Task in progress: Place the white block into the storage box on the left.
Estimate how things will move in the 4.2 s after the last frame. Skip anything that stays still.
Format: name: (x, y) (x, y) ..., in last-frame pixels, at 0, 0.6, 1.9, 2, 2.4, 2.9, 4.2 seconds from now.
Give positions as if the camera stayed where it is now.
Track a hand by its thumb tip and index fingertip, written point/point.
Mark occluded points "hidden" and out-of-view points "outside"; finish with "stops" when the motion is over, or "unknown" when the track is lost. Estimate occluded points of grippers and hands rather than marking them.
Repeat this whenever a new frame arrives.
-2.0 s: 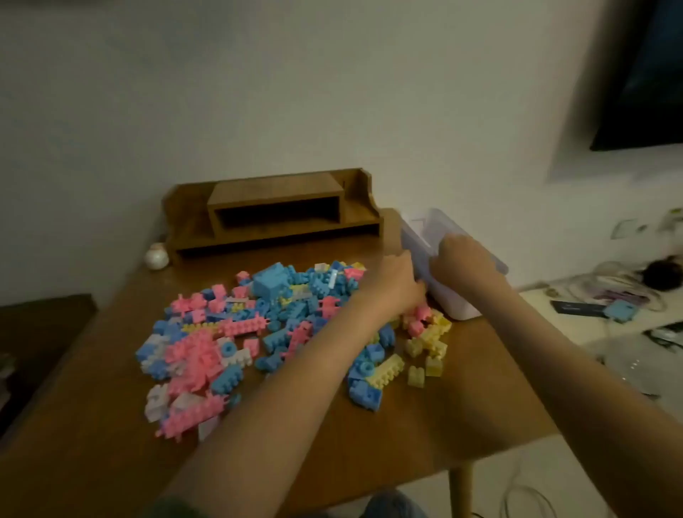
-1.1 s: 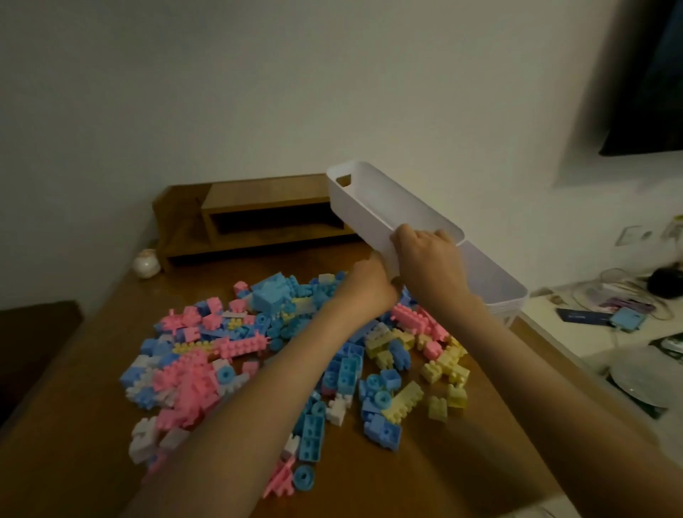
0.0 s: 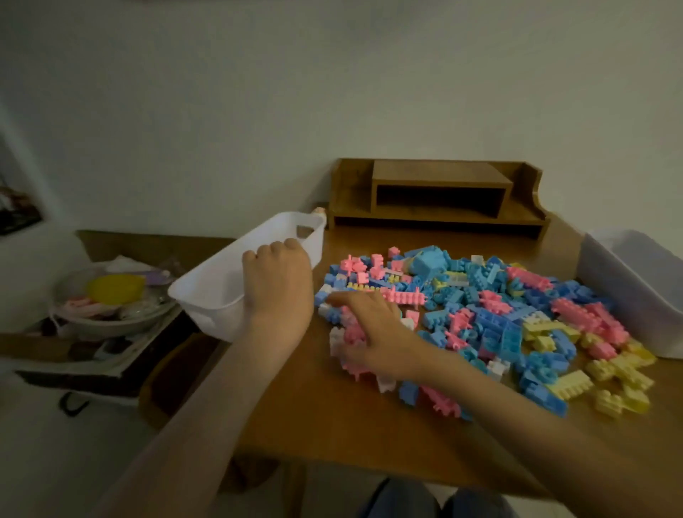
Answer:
white plastic storage box: (243, 273) (269, 342) stops
small white block: (336, 342) hidden (352, 285) (314, 272) hidden hidden hidden
small white block: hidden hidden (376, 279) (344, 275) hidden hidden hidden
left hand: (291, 262)/(288, 250) (338, 317)/(348, 275) (352, 280)/(348, 271) (310, 267)/(307, 256) (254, 302)/(251, 305) (332, 319)/(324, 290) (370, 321)/(373, 293)
right hand: (332, 341)/(324, 295) (377, 335)/(366, 317) (371, 275)/(369, 263) (338, 273)/(343, 260) (277, 313)/(274, 315) (357, 313)/(354, 288) (430, 310)/(416, 318)

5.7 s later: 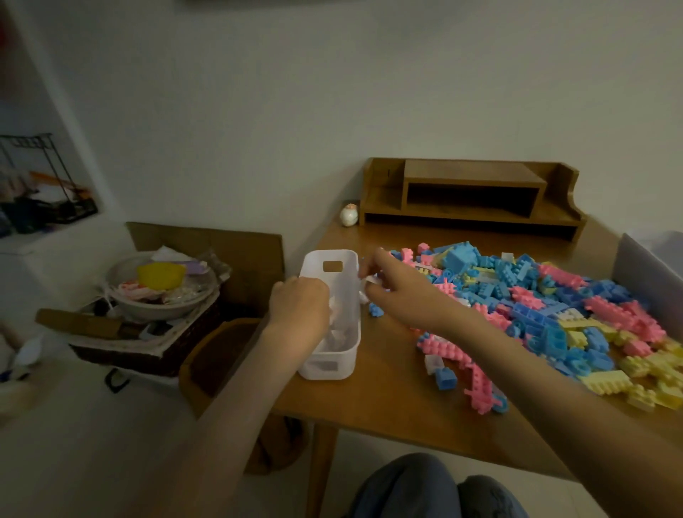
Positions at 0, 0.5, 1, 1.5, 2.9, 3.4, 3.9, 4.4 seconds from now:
small white block: (369, 281) (336, 312) hidden hidden hidden hidden hidden hidden
small white block: hidden hidden (366, 294) hidden (390, 286) hidden hidden hidden
left hand: (323, 301)/(319, 301) (325, 288)/(328, 279) (303, 287)/(326, 269) (390, 308)/(381, 274) (388, 293)/(377, 270) (333, 260)/(309, 240) (315, 292)/(306, 275) (383, 293)/(377, 267)
right hand: (360, 280)/(357, 272) (338, 309)/(332, 306) (401, 295)/(381, 282) (411, 299)/(413, 293) (411, 290)/(401, 283) (346, 263)/(348, 264) (327, 302)/(317, 265) (375, 272)/(365, 259)

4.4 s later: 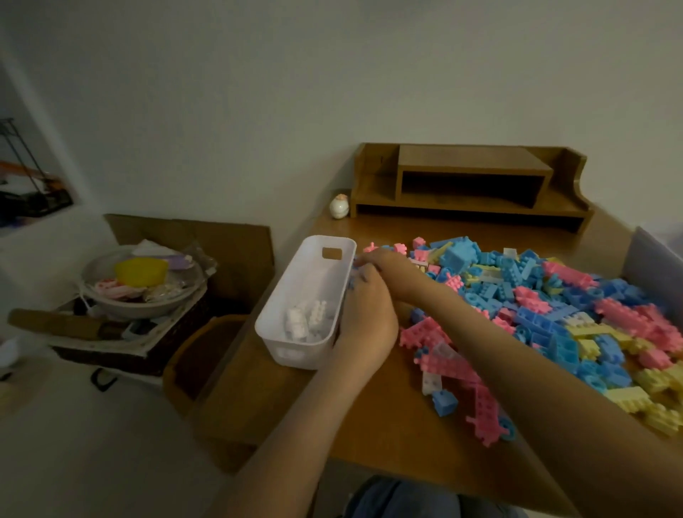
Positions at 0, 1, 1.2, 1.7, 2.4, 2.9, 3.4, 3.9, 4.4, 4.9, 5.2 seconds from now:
small white block: hidden (401, 294) (402, 293) (380, 254) hidden hidden hidden hidden hidden hidden hidden
small white block: (431, 382) (431, 382) (431, 382) (431, 382) (431, 382) (427, 381) (424, 379) (428, 372) (426, 320) hidden hidden
small white block: hidden hidden hidden hidden hidden hidden hidden hidden (542, 380) (544, 373) (536, 359)
left hand: (374, 298)/(367, 269) (379, 281)/(378, 276) (384, 275)/(381, 265) (361, 241)/(365, 237) (400, 297)/(415, 279) (462, 390)/(449, 354) (420, 360)/(437, 343) (450, 378)/(433, 366) (444, 321)/(448, 317) (437, 326)/(432, 324) (432, 329)/(423, 331)
right hand: (366, 273)/(355, 258) (406, 286)/(399, 278) (406, 291)/(393, 279) (373, 254)/(372, 245) (413, 311)/(397, 308) (504, 414)/(490, 382) (475, 383)/(459, 359) (499, 340)/(500, 338) (547, 334)/(543, 332) (532, 371)/(513, 361) (524, 359)/(517, 346)

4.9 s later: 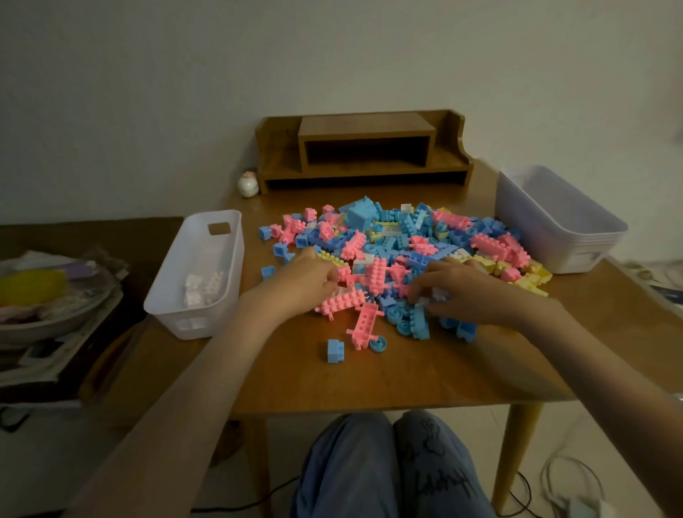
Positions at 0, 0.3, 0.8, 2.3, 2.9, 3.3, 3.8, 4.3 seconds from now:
small white block: (426, 301) (418, 291) (347, 234) hidden hidden hidden hidden hidden
small white block: hidden hidden hidden hidden hidden (346, 260) (330, 244) hidden
left hand: (337, 280)/(336, 279) (334, 283)/(328, 288) (291, 241)/(292, 238) (360, 255)/(357, 257) (332, 241)/(338, 250) (361, 269)/(351, 256) (342, 248)/(328, 229) (301, 236)/(286, 226)
right hand: (417, 302)/(403, 297) (409, 293)/(405, 283) (317, 236)/(319, 227) (364, 271)/(362, 248) (351, 250)/(351, 245) (365, 260)/(351, 237) (346, 265)/(352, 271) (323, 239)/(331, 239)

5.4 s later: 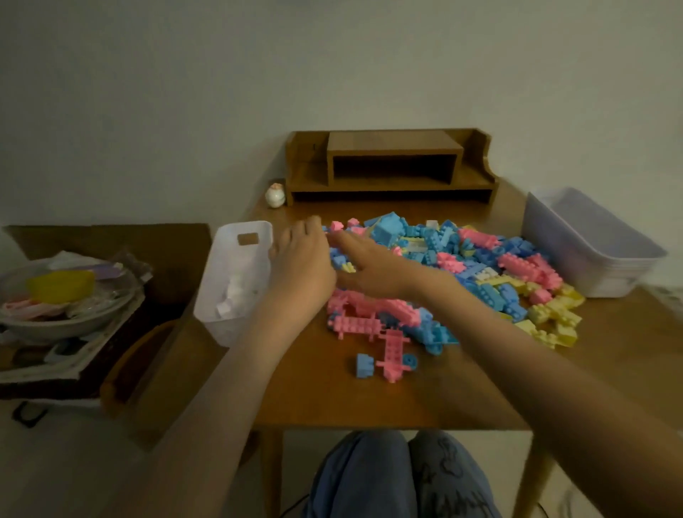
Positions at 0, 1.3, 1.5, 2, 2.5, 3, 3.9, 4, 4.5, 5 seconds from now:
small white block: hidden (446, 303) (449, 296) (457, 288) (464, 281) (438, 263) (386, 229) (330, 227) hidden hidden
small white block: hidden hidden hidden (478, 267) hidden hidden (427, 238) (385, 235) hidden hidden
left hand: (321, 259)/(313, 217) (459, 310)/(440, 289) (459, 293)/(442, 275) (479, 283)/(476, 244) (469, 281)/(471, 283) (474, 270)/(474, 269) (410, 230)/(387, 225) (355, 226)/(329, 234) (262, 282)/(254, 259) (282, 233)/(285, 214)
right hand: (324, 274)/(319, 238) (469, 281)/(458, 284) (466, 294)/(460, 288) (474, 254)/(474, 252) (478, 276)/(472, 269) (486, 275)/(482, 271) (424, 237)/(422, 228) (379, 237)/(380, 226) (257, 270)/(246, 262) (352, 254)/(352, 233)

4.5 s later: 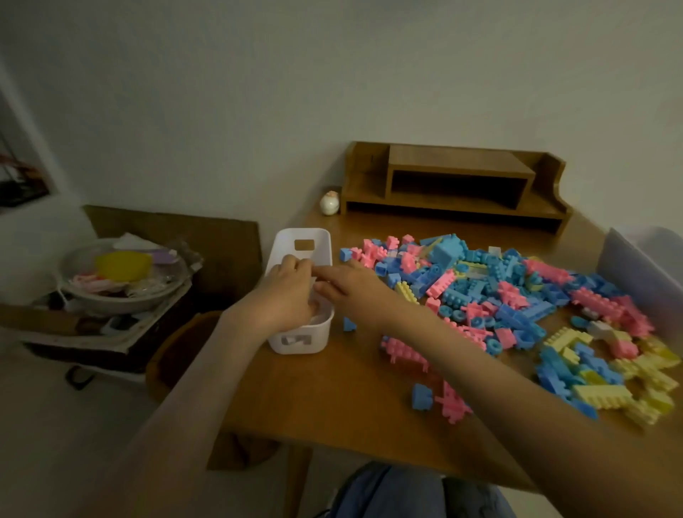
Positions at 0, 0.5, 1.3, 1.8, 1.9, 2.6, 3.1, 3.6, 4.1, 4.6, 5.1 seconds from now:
small white block: hidden hidden hidden (406, 272) (406, 272) (405, 272) (414, 266) (364, 232) hidden hidden hidden
small white block: hidden hidden hidden hidden hidden hidden (440, 272) (394, 243) (305, 267) hidden hidden
left hand: (320, 292)/(313, 268) (347, 246)/(350, 226) (381, 253)/(391, 243) (385, 264)/(389, 254) (386, 267)/(383, 261) (406, 272)/(401, 265) (418, 274)/(410, 247) (367, 239)/(353, 228) (295, 264)/(281, 246) (426, 265)/(439, 252) (432, 280)/(430, 268)
right hand: (317, 280)/(306, 270) (409, 273)/(410, 251) (412, 243)/(409, 226) (421, 273)/(411, 256) (425, 279)/(418, 262) (422, 272)/(421, 251) (436, 270)/(431, 266) (387, 241)/(384, 240) (304, 272)/(296, 237) (475, 263)/(476, 269) (475, 250)/(460, 238)

